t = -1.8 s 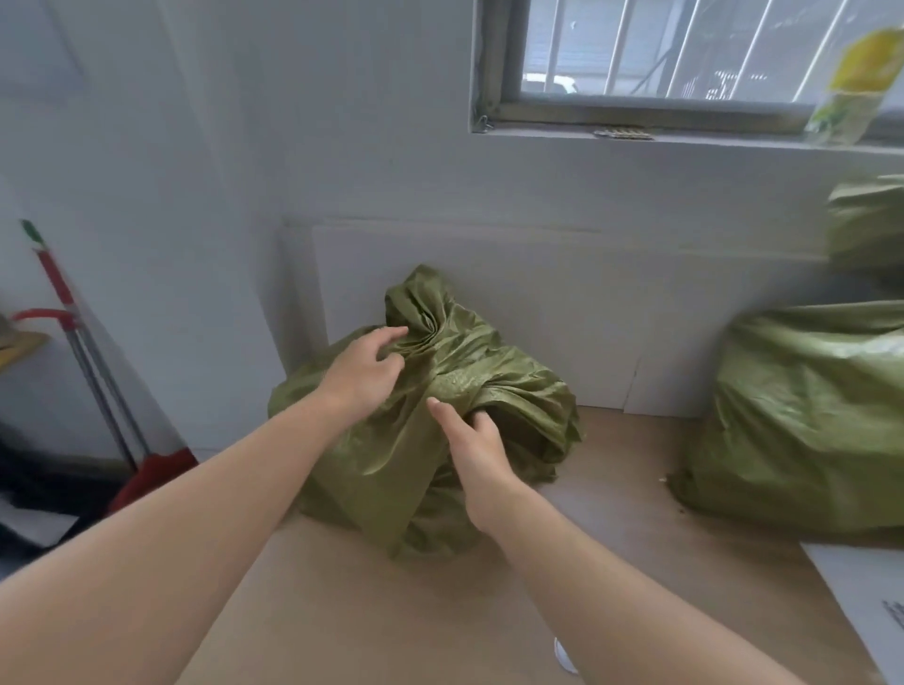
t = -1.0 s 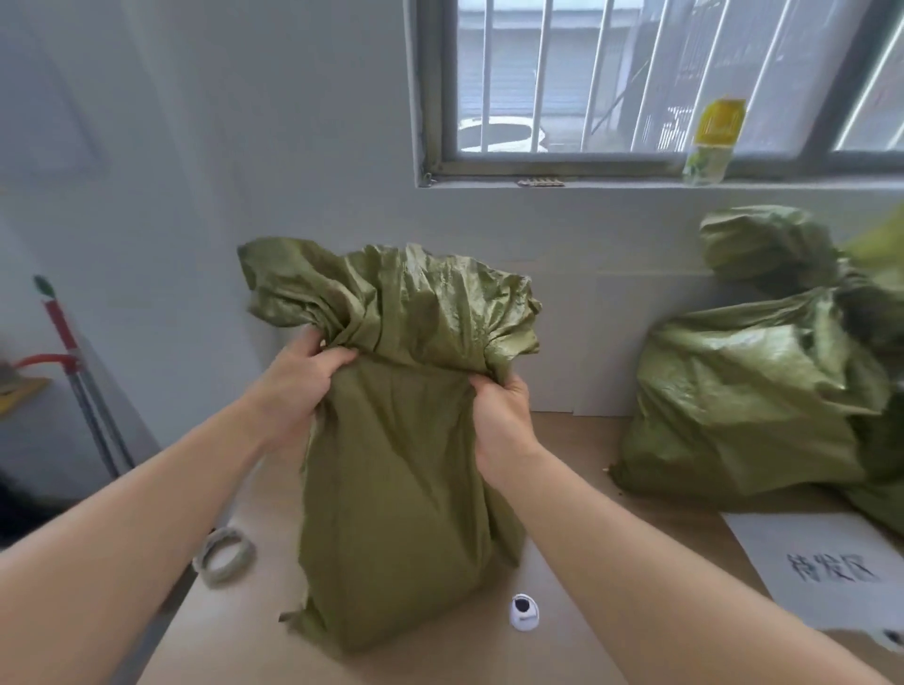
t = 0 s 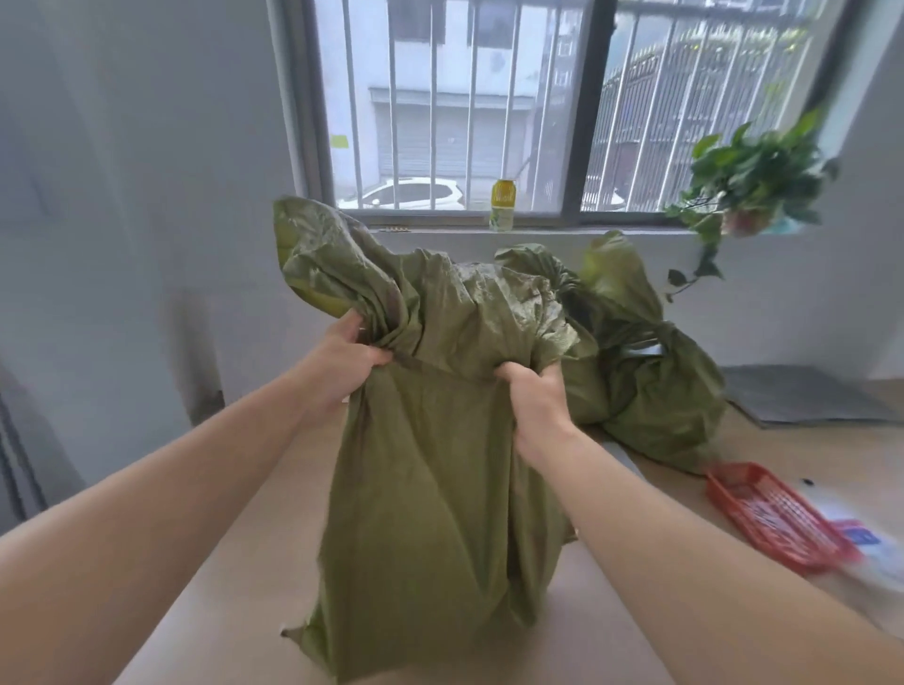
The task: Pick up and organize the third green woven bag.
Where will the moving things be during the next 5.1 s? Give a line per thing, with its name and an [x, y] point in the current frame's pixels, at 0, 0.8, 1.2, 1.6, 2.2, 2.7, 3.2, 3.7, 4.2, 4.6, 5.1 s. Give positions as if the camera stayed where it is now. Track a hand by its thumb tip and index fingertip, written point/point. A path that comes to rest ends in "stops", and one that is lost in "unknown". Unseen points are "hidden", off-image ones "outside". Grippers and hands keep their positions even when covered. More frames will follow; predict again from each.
green woven bag: [431, 459] [796, 454] [791, 487] [762, 475] [795, 472] [799, 455] [793, 452] [797, 430] stops
left hand: [393, 356]/[397, 317] [645, 351]/[657, 285] [652, 442]/[660, 373] [667, 400]/[651, 340] [654, 366]/[637, 366] [564, 394]/[529, 282] [605, 341]/[590, 337] [580, 334]/[564, 345] [697, 371]/[671, 360] [670, 334]/[644, 322] [728, 366]/[683, 344]
right hand: [491, 372]/[512, 350] [889, 311]/[869, 302] [868, 355]/[844, 349] [834, 331]/[812, 315] outside outside outside outside outside/[875, 322] [892, 296]/[856, 304] [867, 316]/[839, 313]

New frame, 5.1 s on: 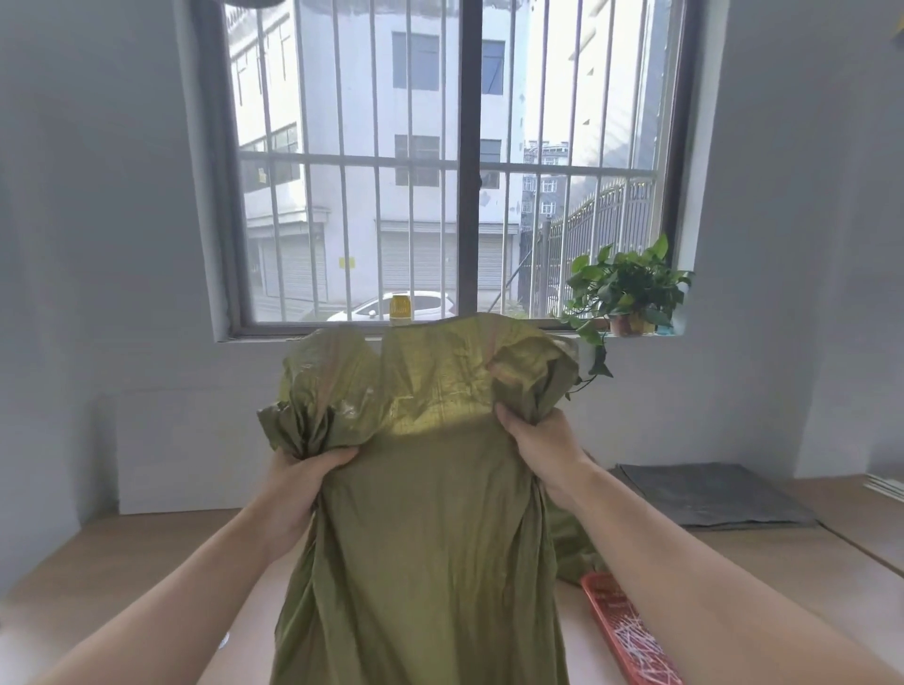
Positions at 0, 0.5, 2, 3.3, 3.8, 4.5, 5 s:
green woven bag: [424, 508] [419, 517] [430, 511] [458, 603] [469, 667] outside outside
left hand: [362, 448]/[346, 430] [349, 419]/[347, 414] [408, 490]/[421, 481] [459, 514]/[456, 507] [489, 584]/[486, 599] [486, 623]/[495, 652] [500, 598]/[499, 609]
right hand: [495, 403]/[500, 402] [478, 392]/[494, 400] [414, 432]/[419, 424] [435, 420]/[424, 436] [434, 496]/[437, 493] [467, 535]/[470, 518] [539, 547]/[534, 547]

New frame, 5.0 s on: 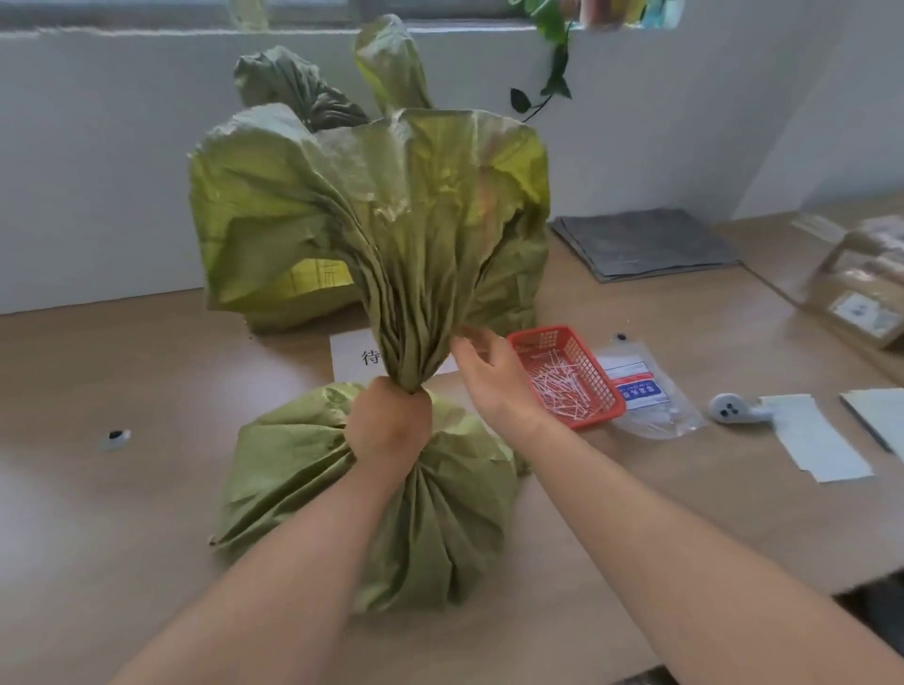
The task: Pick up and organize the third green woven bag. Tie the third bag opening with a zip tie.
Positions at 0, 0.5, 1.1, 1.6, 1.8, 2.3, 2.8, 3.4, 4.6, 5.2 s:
green woven bag: [417, 494] [480, 469] [517, 460] [517, 460] [513, 463] [510, 466] [511, 470] [468, 476] [400, 492] [403, 480]
white zip tie: hidden hidden hidden hidden hidden hidden hidden [624, 391] [396, 387] [406, 381]
left hand: [404, 392]/[404, 402] [502, 376]/[501, 384] [521, 388]/[520, 391] [513, 396]/[517, 396] [511, 397]/[511, 397] [509, 397]/[508, 402] [510, 403]/[512, 407] [460, 384]/[455, 397] [387, 382]/[383, 412] [387, 384]/[389, 408]
right hand: [450, 336]/[446, 333] [601, 387]/[588, 394] [647, 424]/[650, 434] [655, 436]/[650, 436] [658, 437]/[646, 436] [662, 444]/[654, 441] [689, 432]/[678, 426] [622, 397]/[620, 394] [402, 391]/[414, 403] [437, 393]/[417, 393]

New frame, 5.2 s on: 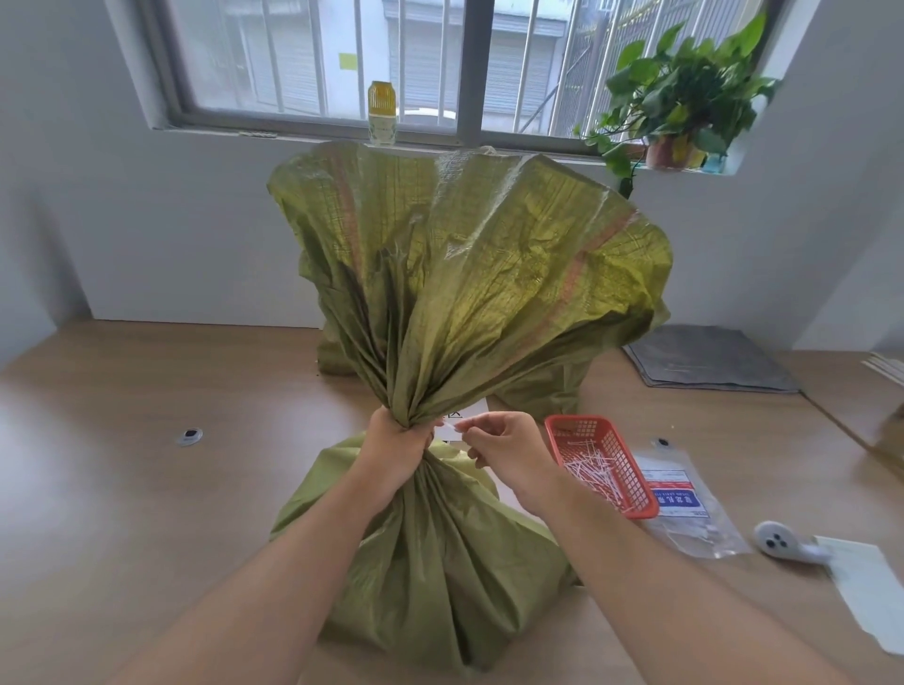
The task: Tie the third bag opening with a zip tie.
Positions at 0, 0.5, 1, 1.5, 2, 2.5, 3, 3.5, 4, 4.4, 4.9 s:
green woven bag: [431, 508] [430, 516] [433, 502] [427, 508] [426, 496] [417, 489] [424, 486] [424, 487] [426, 488] [430, 489] [435, 500]
white zip tie: [449, 422] [446, 423] [418, 417] [390, 410] [406, 387] [408, 383] [420, 384] [415, 386] [418, 389] [421, 395] [430, 399]
left hand: [433, 421]/[431, 442] [451, 426]/[441, 429] [439, 405]/[451, 400] [404, 403]/[403, 397] [410, 392]/[412, 385] [413, 389]/[415, 378] [417, 385]/[417, 376] [414, 391]/[416, 383] [415, 397]/[419, 391] [417, 401]/[422, 399] [426, 414]/[439, 407]
right hand: [473, 438]/[457, 434] [460, 433]/[442, 429] [402, 417]/[415, 410] [423, 383]/[431, 397] [429, 395]/[426, 393] [427, 384]/[427, 385] [432, 376]/[432, 380] [425, 388]/[423, 385] [426, 397]/[422, 392] [425, 402]/[422, 397] [434, 407]/[431, 400]

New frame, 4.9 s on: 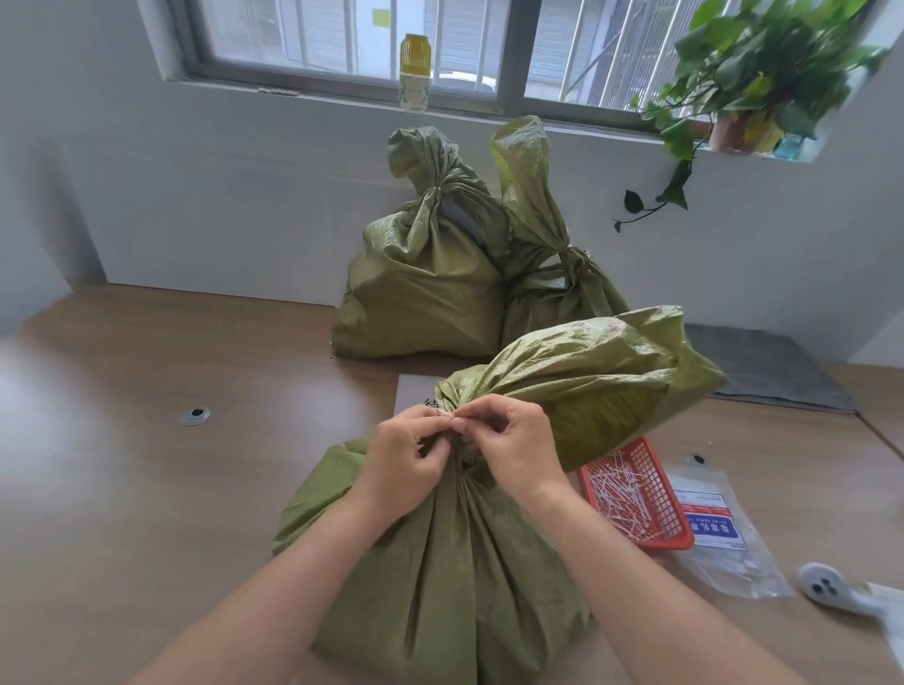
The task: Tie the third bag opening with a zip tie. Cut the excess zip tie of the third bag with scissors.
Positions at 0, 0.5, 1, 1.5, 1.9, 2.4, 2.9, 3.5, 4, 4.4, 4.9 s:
green woven bag: [449, 523] [449, 521] [446, 530] [447, 525] [439, 528] [440, 528] [445, 549] stops
white zip tie: [452, 417] [446, 416] [442, 430] stops
red-handled scissors: hidden hidden hidden hidden hidden hidden hidden hidden outside outside [697, 672]
left hand: [446, 435]/[462, 427] [443, 417]/[442, 424] [426, 424]/[421, 435] [440, 429]/[433, 455] [425, 435]/[418, 460] [424, 417]/[414, 455] [414, 362]/[447, 341] [651, 462]/[659, 424] [776, 576]/[761, 540] [759, 641]/[746, 604] [708, 665]/[696, 636]
right hand: [456, 427]/[454, 420] [456, 427]/[451, 417] [461, 430]/[464, 432] [455, 438]/[455, 437] [458, 438]/[457, 434] [462, 433]/[461, 422] [526, 385]/[491, 382] [712, 476]/[655, 461] [855, 582]/[778, 561] [766, 663]/[755, 640] outside/[706, 679]

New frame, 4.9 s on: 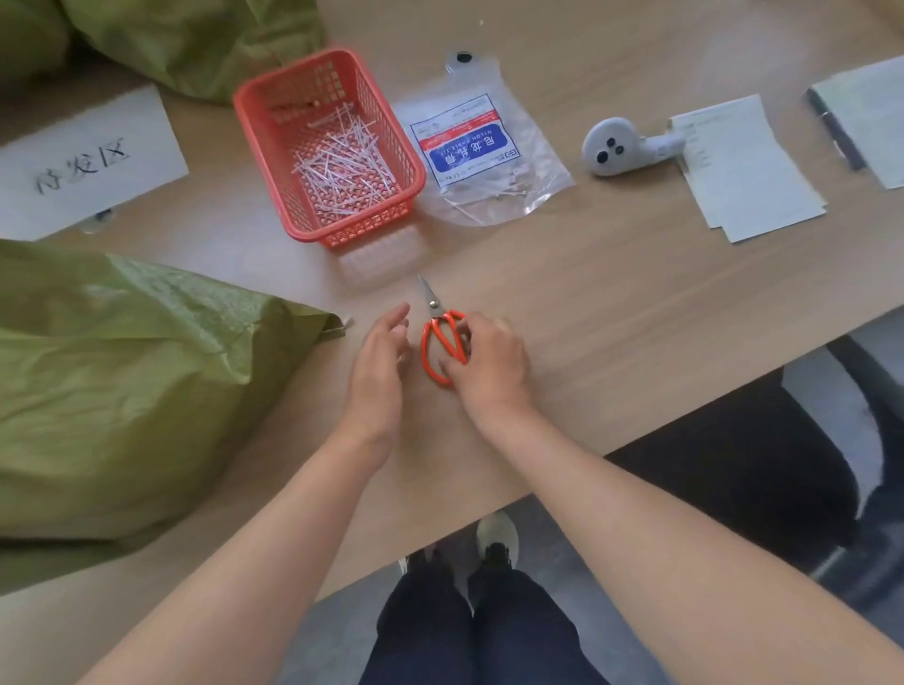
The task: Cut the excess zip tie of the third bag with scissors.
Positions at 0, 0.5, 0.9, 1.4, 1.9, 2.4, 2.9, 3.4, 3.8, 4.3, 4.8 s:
red-handled scissors: [442, 335] [437, 305] [358, 245] hidden hidden outside outside outside outside outside outside
left hand: [401, 332]/[412, 301] [363, 295]/[381, 257] [204, 242]/[214, 160] unknown
right hand: [442, 360]/[454, 337] [439, 329]/[446, 320] [333, 242]/[363, 256] unknown

